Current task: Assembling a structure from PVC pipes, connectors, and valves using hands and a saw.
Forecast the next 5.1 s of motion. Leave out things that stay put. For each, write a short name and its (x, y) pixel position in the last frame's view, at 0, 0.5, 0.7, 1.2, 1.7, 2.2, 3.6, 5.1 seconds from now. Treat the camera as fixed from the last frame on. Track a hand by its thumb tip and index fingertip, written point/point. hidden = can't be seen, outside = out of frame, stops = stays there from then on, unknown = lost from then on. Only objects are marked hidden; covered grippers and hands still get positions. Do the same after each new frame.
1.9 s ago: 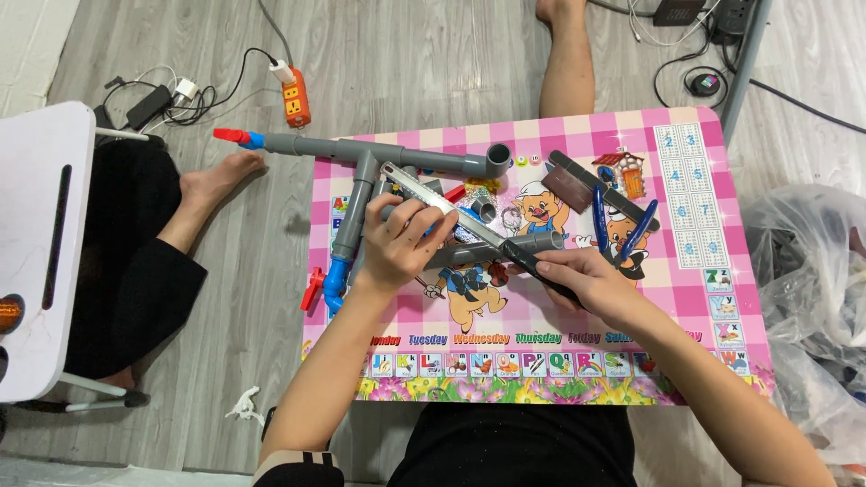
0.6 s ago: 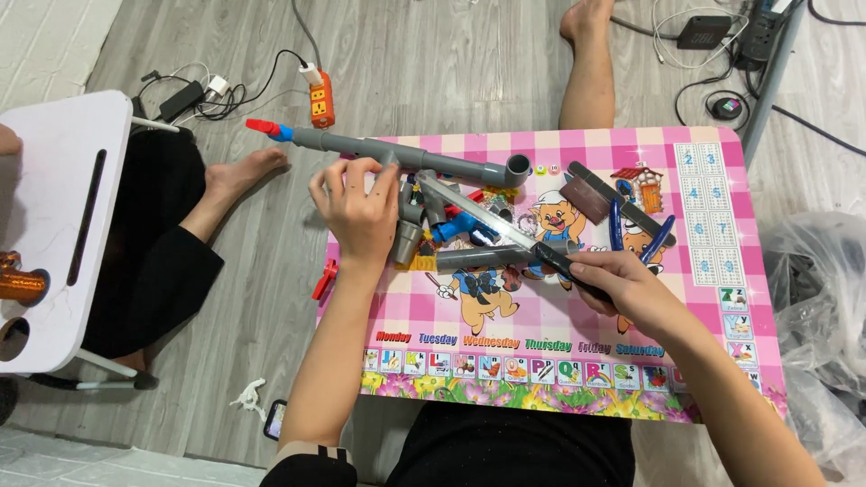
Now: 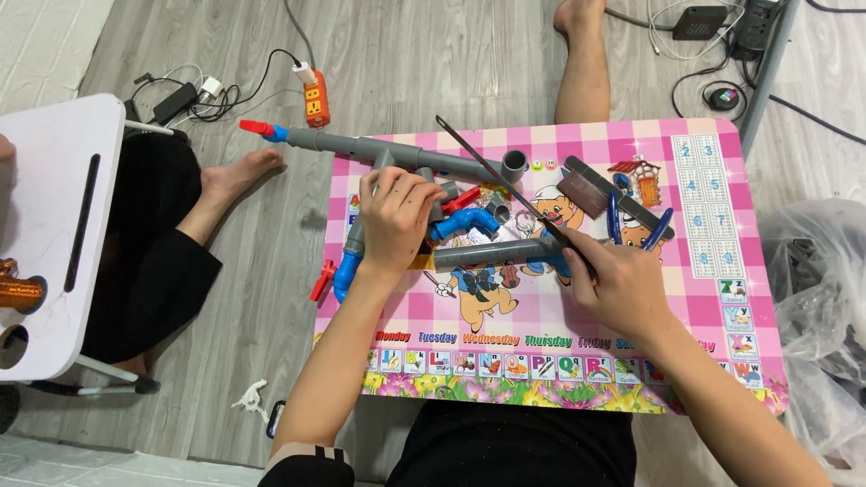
hand saw with thin metal blade and black handle: (516, 196) (512, 200) (515, 200) (513, 198) (510, 200) (496, 224) (497, 224) (503, 222)
left hand: (446, 182)/(439, 189) (452, 184)/(445, 191) (456, 185)/(445, 193) (451, 185)/(446, 191) (450, 180)/(453, 188) (512, 227)/(510, 233) (477, 200)/(475, 213) (427, 174)/(431, 184)
right hand: (574, 246)/(567, 235) (568, 245)/(560, 233) (569, 247)/(559, 239) (566, 247)/(555, 234) (559, 249)/(559, 224) (546, 260)/(541, 237) (547, 259)/(542, 240) (550, 255)/(547, 235)

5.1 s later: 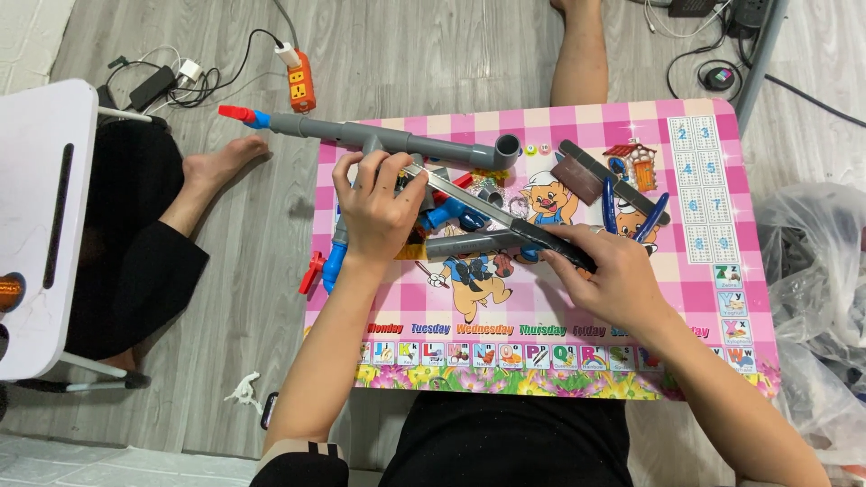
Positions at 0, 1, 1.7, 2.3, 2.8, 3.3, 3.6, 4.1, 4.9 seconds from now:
hand saw with thin metal blade and black handle: (498, 215) (512, 211) (567, 125) (581, 99) (555, 107) (549, 117) (560, 111) (552, 102) (551, 100)
left hand: (419, 166)/(423, 176) (387, 156)/(394, 167) (497, 139)/(490, 141) (514, 134)/(502, 139) (521, 127)/(506, 133) (514, 131)/(500, 134) (516, 139)/(497, 141) (514, 132)/(500, 137) (515, 142)/(499, 142)
right hand: (547, 248)/(543, 227) (575, 242)/(569, 224) (621, 205)/(616, 184) (626, 192)/(627, 168) (610, 196)/(608, 173) (607, 206)/(604, 180) (613, 204)/(610, 178) stops

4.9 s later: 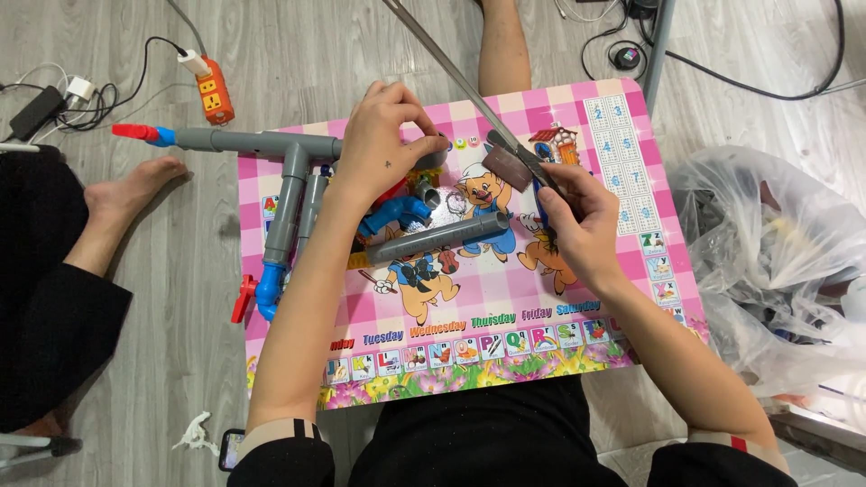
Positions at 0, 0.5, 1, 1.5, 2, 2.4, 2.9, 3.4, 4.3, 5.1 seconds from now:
hand saw with thin metal blade and black handle: (474, 96) (470, 98) (470, 98) (474, 106) (472, 107) stops
left hand: (445, 139)/(429, 141) (444, 140)/(432, 141) (442, 133)/(430, 141) (437, 140)/(435, 142) (444, 135)/(429, 141) (441, 131)/(434, 137) (442, 132)/(435, 137) (446, 130)/(436, 138) (447, 125)/(430, 137) (438, 100)/(429, 149)

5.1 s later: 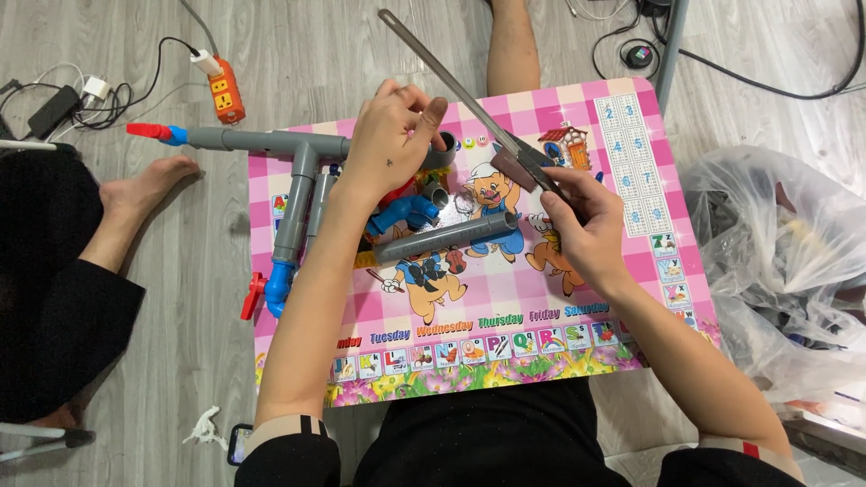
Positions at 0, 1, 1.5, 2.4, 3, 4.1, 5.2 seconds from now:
left hand: (446, 101)/(436, 150) (448, 100)/(436, 153) (455, 100)/(448, 155) (456, 102)/(443, 159) (434, 135)/(431, 101) (423, 98)/(427, 101) (417, 114)/(427, 97)

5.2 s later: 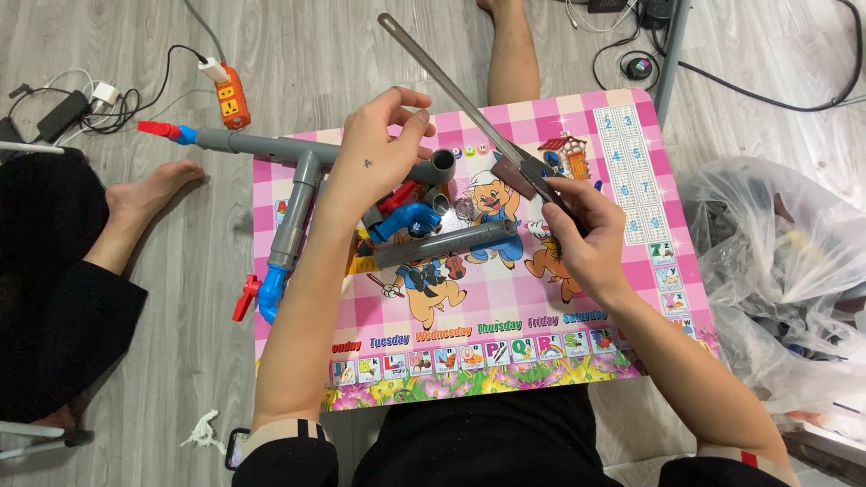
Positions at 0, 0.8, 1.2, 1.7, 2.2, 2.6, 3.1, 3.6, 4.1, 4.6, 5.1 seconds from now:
left hand: (420, 125)/(430, 108) (434, 127)/(437, 113) (438, 131)/(439, 117) (439, 129)/(438, 118) (425, 142)/(428, 108) (428, 139)/(434, 126) (435, 162)/(439, 147) (441, 137)/(452, 124) (442, 151)/(457, 126) (418, 173)/(432, 148) (428, 179)/(435, 155)

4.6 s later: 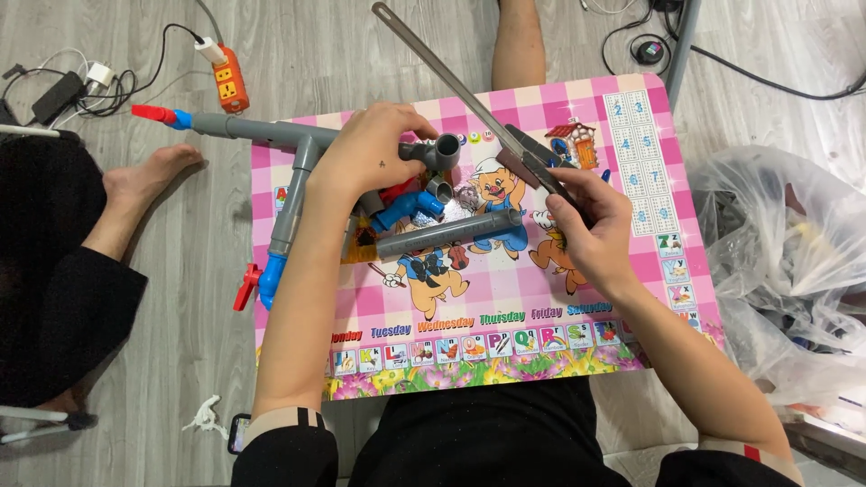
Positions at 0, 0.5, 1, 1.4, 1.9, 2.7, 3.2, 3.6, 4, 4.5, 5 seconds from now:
left hand: (417, 163)/(432, 136) (428, 169)/(436, 144) (421, 137)/(425, 135) (396, 124)/(390, 119) (446, 136)/(451, 131) (396, 156)/(407, 145) (381, 157)/(382, 146) (351, 140)/(349, 135) (409, 130)/(403, 127) (437, 142)/(450, 138) (404, 133)/(421, 128)

